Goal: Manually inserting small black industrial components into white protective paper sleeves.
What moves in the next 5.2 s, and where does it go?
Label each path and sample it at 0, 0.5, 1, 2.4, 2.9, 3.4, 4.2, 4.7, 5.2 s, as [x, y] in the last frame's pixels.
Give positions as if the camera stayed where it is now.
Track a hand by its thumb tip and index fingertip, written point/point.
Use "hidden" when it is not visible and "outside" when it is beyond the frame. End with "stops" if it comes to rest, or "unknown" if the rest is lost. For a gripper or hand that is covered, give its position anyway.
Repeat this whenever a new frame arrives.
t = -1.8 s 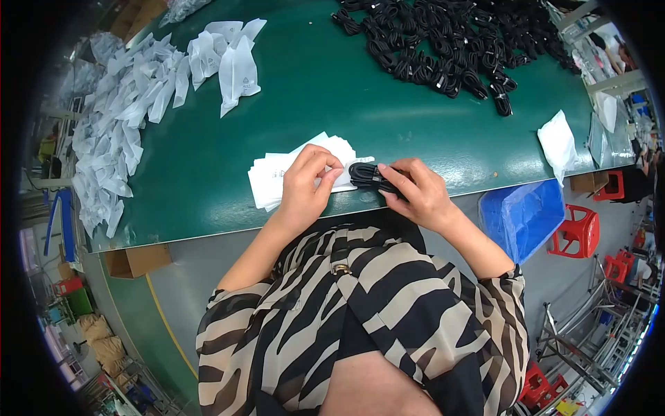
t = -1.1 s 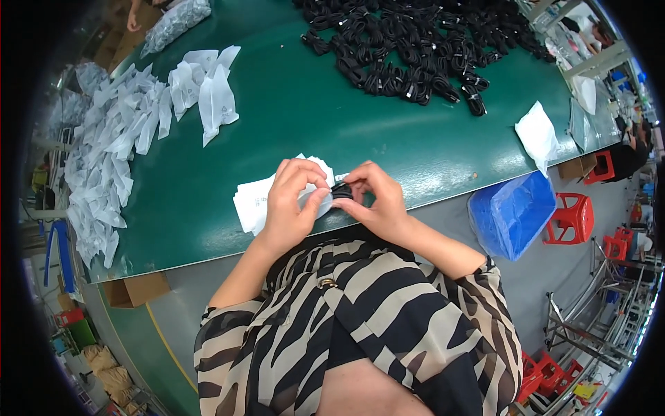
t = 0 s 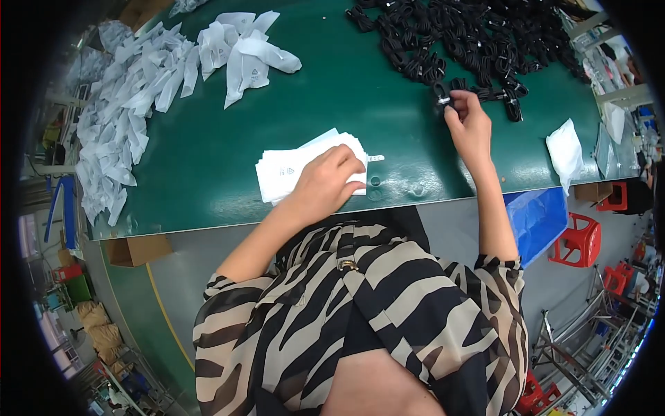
coiled black cable: [442, 98] [396, 163] [382, 176] hidden hidden hidden hidden hidden hidden
coiled black cable: [459, 88] [459, 88] [459, 88] [437, 109] [385, 174] [380, 180] hidden hidden hidden
coiled black cable: hidden hidden hidden hidden hidden hidden [432, 76] [396, 156] [384, 186]
translucent white sleeve: [306, 172] [307, 173] [308, 171] [272, 77] stops
translucent white sleeve: hidden hidden hidden [305, 170] [312, 170] [323, 173] [294, 66] stops
translucent white sleeve: hidden hidden hidden hidden hidden hidden [323, 167] [310, 170] [315, 172]
left hand: [361, 179]/[358, 168] [357, 171]/[353, 169] [350, 167]/[346, 165] [354, 171]/[350, 164] [348, 165]/[344, 163] [354, 170]/[352, 167] [312, 111]/[311, 98] [349, 165]/[346, 164] [357, 173]/[354, 171]
right hand: [447, 106]/[452, 94] [417, 152]/[395, 156] [398, 159]/[381, 171] [444, 116]/[446, 109] [397, 162]/[389, 172] [379, 183]/[382, 172] [449, 84]/[438, 61] [403, 165]/[400, 148] [385, 180]/[384, 187]

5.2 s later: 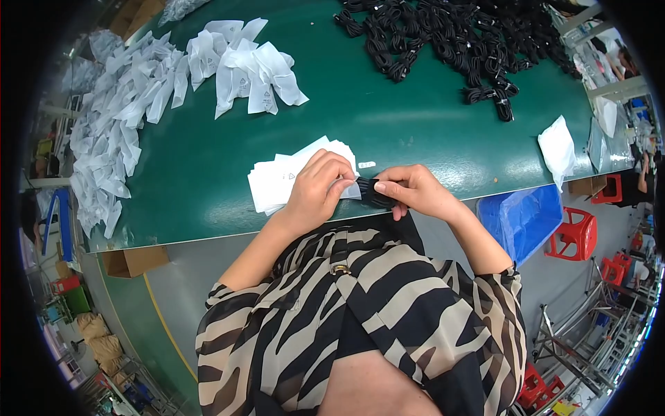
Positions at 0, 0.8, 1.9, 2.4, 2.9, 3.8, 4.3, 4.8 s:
coiled black cable: [401, 66] [401, 66] [406, 68] [388, 143] [376, 189] hidden hidden hidden
translucent white sleeve: [306, 182] [309, 175] [265, 62] [264, 80] [264, 80] hidden hidden hidden
translucent white sleeve: hidden hidden [310, 176] [298, 181] [305, 184] [259, 116] [239, 70] [238, 65]
left hand: [348, 181]/[346, 179] [348, 183]/[346, 181] [277, 85]/[271, 69] [344, 177]/[340, 176] [346, 178]/[344, 176] [236, 63]/[236, 58] [216, 29]/[215, 39] [271, 114]/[271, 93]
right hand: [376, 187]/[376, 193] [366, 189]/[373, 176] [396, 72]/[405, 68] [396, 163]/[400, 140] [391, 204]/[380, 184] [421, 120]/[421, 112] [492, 112]/[503, 111] [464, 95]/[481, 82]

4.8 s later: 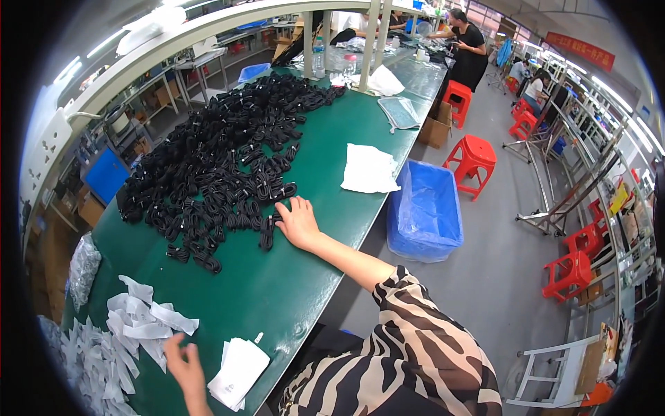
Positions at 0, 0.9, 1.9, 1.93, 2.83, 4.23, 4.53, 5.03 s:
coiled black cable: [266, 233] [272, 284] [246, 350] [245, 351] [259, 355] [254, 355] [246, 353] hidden
translucent white sleeve: [240, 372] [240, 372] [238, 375] [238, 375] [246, 363] [241, 373] [246, 376] [262, 374]
left hand: [192, 349]/[179, 336] [252, 393]/[221, 367] [251, 350]/[249, 351] [251, 350]/[249, 351] [248, 359]/[247, 360] [227, 354]/[227, 356] [231, 356]/[232, 357] [240, 354]/[232, 342]
right hand: [279, 223]/[278, 202] [283, 289]/[277, 273] [276, 335]/[257, 323] [276, 335]/[257, 323] [273, 357]/[263, 345] [251, 359]/[252, 357] [247, 358]/[247, 353] [247, 352]/[248, 346]

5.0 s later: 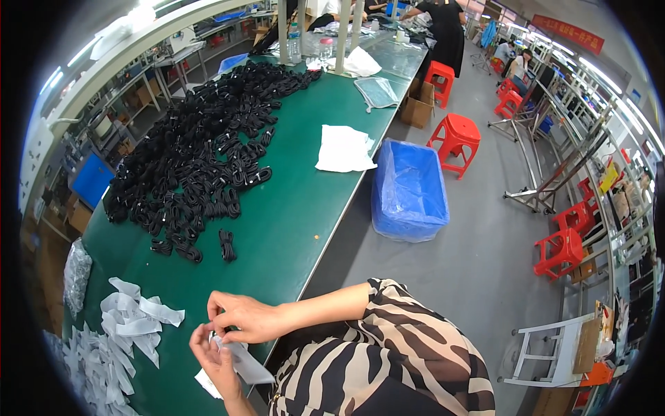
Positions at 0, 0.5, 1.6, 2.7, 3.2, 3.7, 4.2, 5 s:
coiled black cable: [226, 245] [226, 245] [244, 328] [251, 333] hidden hidden hidden hidden
coiled black cable: [188, 252] [188, 252] [188, 252] [188, 252] [188, 252] [203, 274] [249, 328] [252, 330]
translucent white sleeve: [245, 362] [255, 356] [148, 332] [148, 332] [148, 332] hidden hidden hidden
translucent white sleeve: hidden hidden [229, 363] [229, 357] [170, 343] [151, 325] stops
left hand: [221, 342]/[213, 331] [229, 351]/[222, 351] [232, 343]/[230, 343] [234, 342]/[230, 344] [144, 344]/[148, 335] [245, 343]/[236, 341] [232, 339]/[229, 339] [236, 340]/[234, 341]
right hand: [228, 340]/[228, 333] [227, 325]/[226, 320] [258, 325]/[238, 320] [256, 338]/[247, 327] [194, 272]/[192, 261] [208, 277]/[208, 261] [259, 324]/[246, 317] [259, 331]/[247, 323]

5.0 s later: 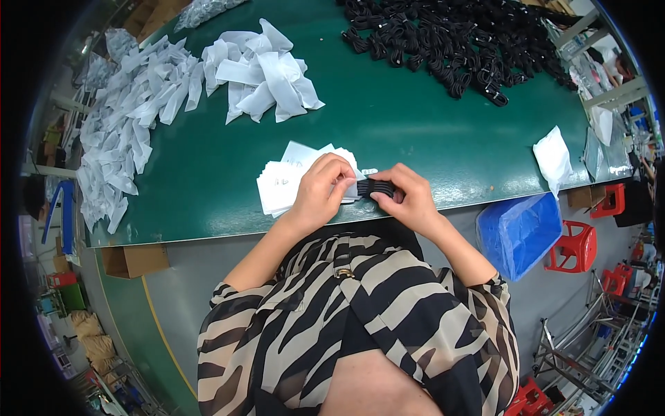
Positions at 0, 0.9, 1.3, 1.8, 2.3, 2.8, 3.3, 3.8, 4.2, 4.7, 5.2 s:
coiled black cable: [375, 188] [365, 164] hidden hidden hidden hidden hidden hidden hidden hidden hidden
coiled black cable: hidden hidden hidden hidden [439, 99] [402, 130] [375, 191] [372, 193] [363, 187] [398, 159] [411, 143]
translucent white sleeve: [315, 175] [307, 169] [354, 167] [251, 84] [282, 84] stops
translucent white sleeve: hidden hidden hidden [305, 182] [305, 182] [303, 185] [311, 180] [311, 168] [314, 162] [315, 158] [334, 168]
left hand: [349, 179]/[348, 177] [348, 173]/[347, 168] [358, 151]/[353, 151] [220, 73]/[226, 71] [350, 194]/[347, 180] [345, 180]/[342, 178] [345, 180]/[344, 178] [349, 181]/[347, 179] [342, 172]/[341, 170] [338, 163]/[339, 160] [322, 161]/[319, 159]
right hand: [377, 194]/[378, 178] [363, 171]/[370, 157] [368, 163]/[366, 149] [430, 63]/[436, 56] [437, 113]/[438, 90] [413, 140]/[412, 124] [381, 195]/[375, 181] [374, 199]/[369, 177] [377, 200]/[370, 186] [401, 165]/[406, 145] [357, 159]/[359, 166]

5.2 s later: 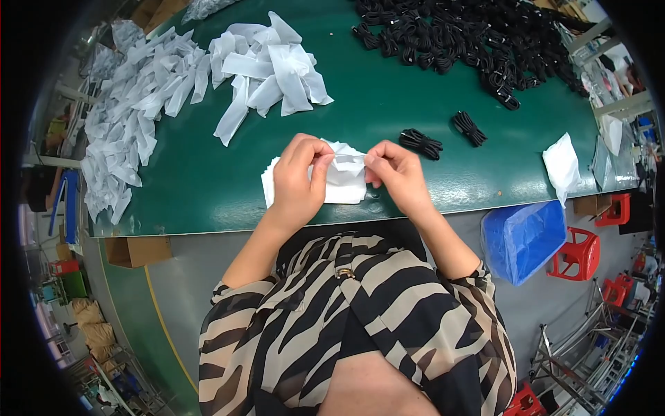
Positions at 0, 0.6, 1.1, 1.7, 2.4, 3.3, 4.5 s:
coiled black cable: [421, 144] [421, 144] [421, 144] [412, 149] [379, 184] hidden hidden
coiled black cable: [469, 128] [469, 128] [469, 128] [469, 128] [469, 128] [469, 128] [380, 188]
translucent white sleeve: [341, 166] [337, 177] [335, 179] [318, 177] [321, 169] [331, 162] [259, 87]
left hand: [329, 158]/[326, 157] [335, 158]/[332, 158] [342, 170]/[342, 164] [351, 170]/[347, 169] [350, 176]/[348, 175] [313, 129]/[321, 131] [351, 176]/[349, 173]
right hand: [364, 158]/[367, 165] [344, 180]/[345, 166] [360, 177]/[369, 175] [412, 156]/[418, 140] [385, 191]/[375, 173] [358, 182]/[357, 154] [387, 198]/[378, 179]

